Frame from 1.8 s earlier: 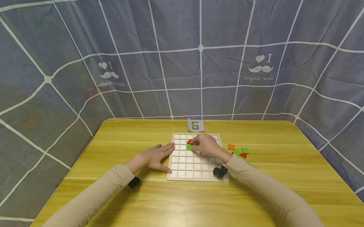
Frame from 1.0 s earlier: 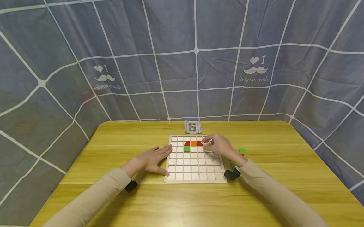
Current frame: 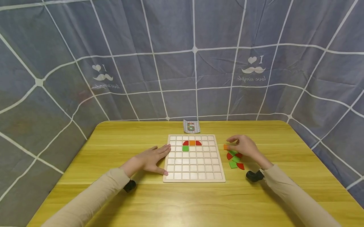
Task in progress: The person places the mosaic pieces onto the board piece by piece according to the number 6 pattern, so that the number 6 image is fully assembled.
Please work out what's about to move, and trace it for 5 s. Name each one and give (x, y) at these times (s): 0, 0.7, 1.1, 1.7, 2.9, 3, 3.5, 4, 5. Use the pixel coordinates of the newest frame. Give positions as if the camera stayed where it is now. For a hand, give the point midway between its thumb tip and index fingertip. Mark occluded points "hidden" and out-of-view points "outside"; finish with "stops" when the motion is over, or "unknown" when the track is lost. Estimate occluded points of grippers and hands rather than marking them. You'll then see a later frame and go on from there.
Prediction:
orange square tile: (226, 147) (225, 146) (224, 146) (224, 146) (215, 148) (212, 149) (201, 153) (192, 154) (185, 154)
right hand: (224, 145) (223, 146) (224, 147) (223, 148) (213, 151) (211, 151) (200, 155) (190, 156) (183, 156)

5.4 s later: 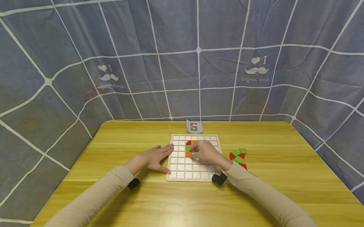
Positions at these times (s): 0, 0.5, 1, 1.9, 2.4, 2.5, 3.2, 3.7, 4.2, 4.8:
right hand: (187, 156) (187, 155) (193, 153) (218, 151) (233, 150) (235, 151) (243, 151) (242, 152) (243, 151) (240, 152)

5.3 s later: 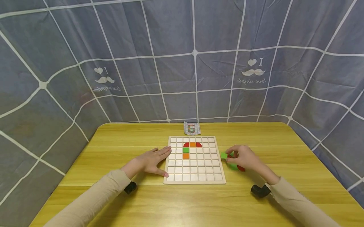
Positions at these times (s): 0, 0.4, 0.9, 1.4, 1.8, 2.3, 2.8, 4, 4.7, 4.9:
green square tile: (224, 156) (211, 159) (200, 160) (193, 156) stops
right hand: (224, 158) (210, 161) (198, 161) (193, 157) (193, 157) (191, 157) (197, 155) (229, 149) (237, 157) (237, 158)

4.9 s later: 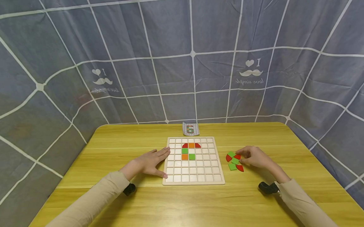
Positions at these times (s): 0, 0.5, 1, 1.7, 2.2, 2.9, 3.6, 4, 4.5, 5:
red quarter-circle tile: (238, 157) (238, 157) (239, 156) (239, 154) (231, 151) (219, 155) (206, 155) (202, 155) (199, 155) (198, 156)
right hand: (235, 158) (235, 158) (236, 159) (236, 156) (228, 154) (215, 157) (201, 158) (198, 159) stops

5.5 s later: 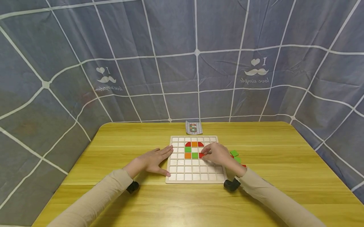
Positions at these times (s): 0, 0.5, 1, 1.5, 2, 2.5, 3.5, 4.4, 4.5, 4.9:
green square tile: (234, 153) (234, 153) (234, 153) (234, 153) (234, 153) (235, 153) (235, 152) (228, 155) (226, 156) (218, 159)
right hand: (199, 157) (211, 154) (226, 152) (234, 153) (234, 154) (233, 154) (234, 154) (226, 157) (224, 158) (216, 160)

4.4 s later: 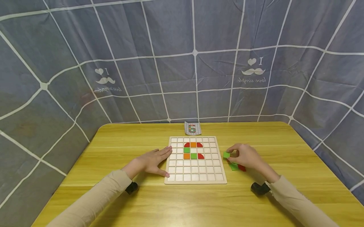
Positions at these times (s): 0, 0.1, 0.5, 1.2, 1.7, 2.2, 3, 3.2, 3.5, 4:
green square tile: (226, 155) (225, 156) (217, 158) (207, 161) (202, 162) stops
right hand: (225, 157) (223, 158) (214, 160) (204, 163) (200, 163) (200, 164) (209, 160) (216, 159) (222, 158) (232, 161)

